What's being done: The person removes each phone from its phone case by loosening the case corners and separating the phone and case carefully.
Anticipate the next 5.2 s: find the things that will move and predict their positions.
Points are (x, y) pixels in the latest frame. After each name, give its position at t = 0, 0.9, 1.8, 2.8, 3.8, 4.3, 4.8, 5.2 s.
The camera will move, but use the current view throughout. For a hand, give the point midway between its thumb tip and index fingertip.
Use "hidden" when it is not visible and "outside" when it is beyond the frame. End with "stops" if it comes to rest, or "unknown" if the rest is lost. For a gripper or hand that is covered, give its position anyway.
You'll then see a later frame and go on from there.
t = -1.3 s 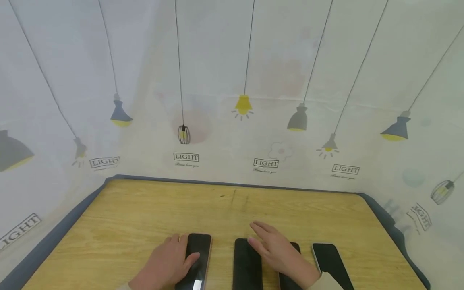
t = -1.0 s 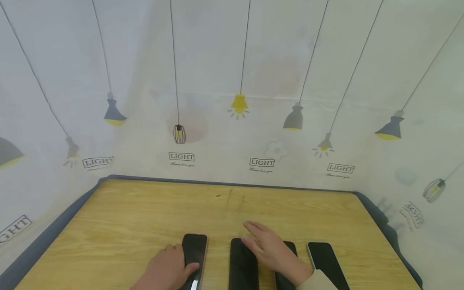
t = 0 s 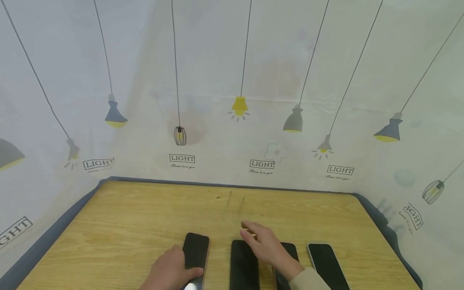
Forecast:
black smartphone with light blue edge: (194, 261) (210, 246) (226, 241) (229, 240) (229, 238) (222, 228) (219, 221) (220, 221)
pink phone case: (194, 262) (210, 247) (226, 242) (229, 241) (229, 239) (222, 229) (219, 222) (220, 222)
left hand: (195, 261) (209, 241) (223, 235) (226, 242) (225, 240) (219, 232) (215, 225) (215, 224)
right hand: (240, 222) (239, 215) (237, 211) (243, 210) (239, 209) (235, 213) (225, 232) (222, 241)

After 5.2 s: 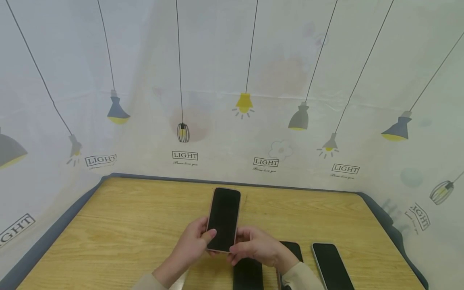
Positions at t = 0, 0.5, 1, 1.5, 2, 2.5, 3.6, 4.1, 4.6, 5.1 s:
black smartphone with light blue edge: (224, 220) (224, 220) (225, 220) (225, 219) (224, 221) (223, 220) (219, 217) (219, 217) (221, 214) (227, 210)
pink phone case: (224, 221) (224, 221) (225, 221) (225, 220) (224, 222) (223, 221) (219, 219) (218, 219) (205, 217) (208, 216)
left hand: (219, 223) (220, 223) (220, 224) (221, 223) (219, 225) (219, 225) (215, 223) (216, 221) (215, 221) (209, 220)
right hand: (226, 240) (227, 240) (229, 241) (232, 242) (232, 243) (232, 242) (226, 245) (228, 245) (231, 237) (237, 231)

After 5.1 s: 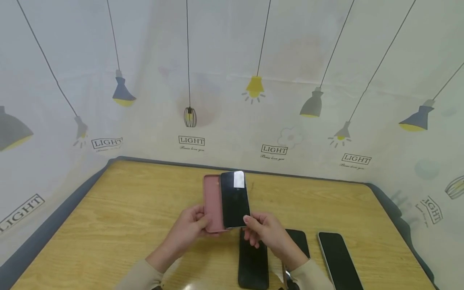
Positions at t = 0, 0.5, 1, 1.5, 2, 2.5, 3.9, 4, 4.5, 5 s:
black smartphone with light blue edge: (235, 199) (244, 193) (244, 189) (240, 191) (237, 193) (234, 190) (230, 188) stops
pink phone case: (215, 204) (211, 208) (209, 213) (206, 222) (207, 229) (208, 231) (208, 236) (208, 236) (209, 247) (209, 249)
left hand: (216, 207) (208, 212) (204, 219) (203, 229) (204, 235) (204, 237) (204, 241) (204, 242) (204, 251) (201, 255)
right hand: (244, 220) (251, 212) (250, 206) (246, 205) (242, 204) (239, 202) (244, 199) (245, 199) (252, 203) (255, 205)

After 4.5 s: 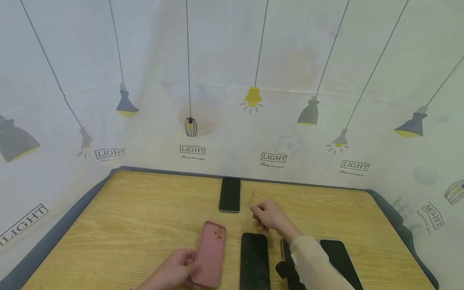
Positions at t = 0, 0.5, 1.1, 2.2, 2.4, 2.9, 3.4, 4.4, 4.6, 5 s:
left hand: (205, 259) (201, 263) (199, 265) (243, 259) (245, 262) (250, 268) (255, 269) (252, 263) (254, 260) (248, 257)
right hand: (252, 210) (255, 212) (258, 213) (267, 213) (267, 213) (269, 215) stops

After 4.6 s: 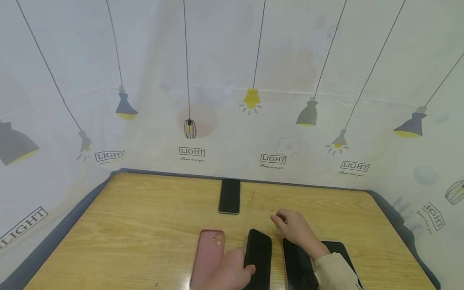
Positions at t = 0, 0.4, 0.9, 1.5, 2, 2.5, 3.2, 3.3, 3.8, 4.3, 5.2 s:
smartphone in black case: (257, 260) (254, 259) (247, 251) (246, 245) (247, 241) (247, 242) (248, 247) (248, 248) (248, 248) (247, 249) (245, 252)
left hand: (253, 262) (248, 259) (239, 248) (237, 245) (244, 243) (243, 242) (244, 249) (244, 250) (243, 248) stops
right hand: (271, 217) (271, 215) (266, 214) (258, 218) (260, 216) (263, 219) (262, 224) (263, 224) (262, 222) (261, 223) (261, 227)

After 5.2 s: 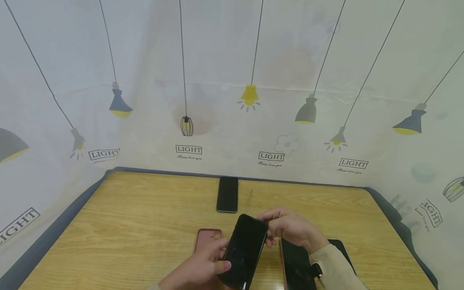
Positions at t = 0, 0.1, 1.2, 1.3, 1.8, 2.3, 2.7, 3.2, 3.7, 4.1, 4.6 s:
smartphone in black case: (244, 252) (243, 252) (240, 241) (240, 239) (240, 235) (237, 225) (237, 225) (241, 227) (239, 227) (237, 227) (235, 224)
left hand: (238, 249) (238, 250) (238, 239) (237, 237) (238, 232) (235, 226) (235, 226) (237, 229) (236, 227) stops
right hand: (259, 226) (259, 227) (254, 222) (253, 224) (252, 224) (249, 238) (247, 242) (247, 242) (246, 243) (246, 243) (250, 247)

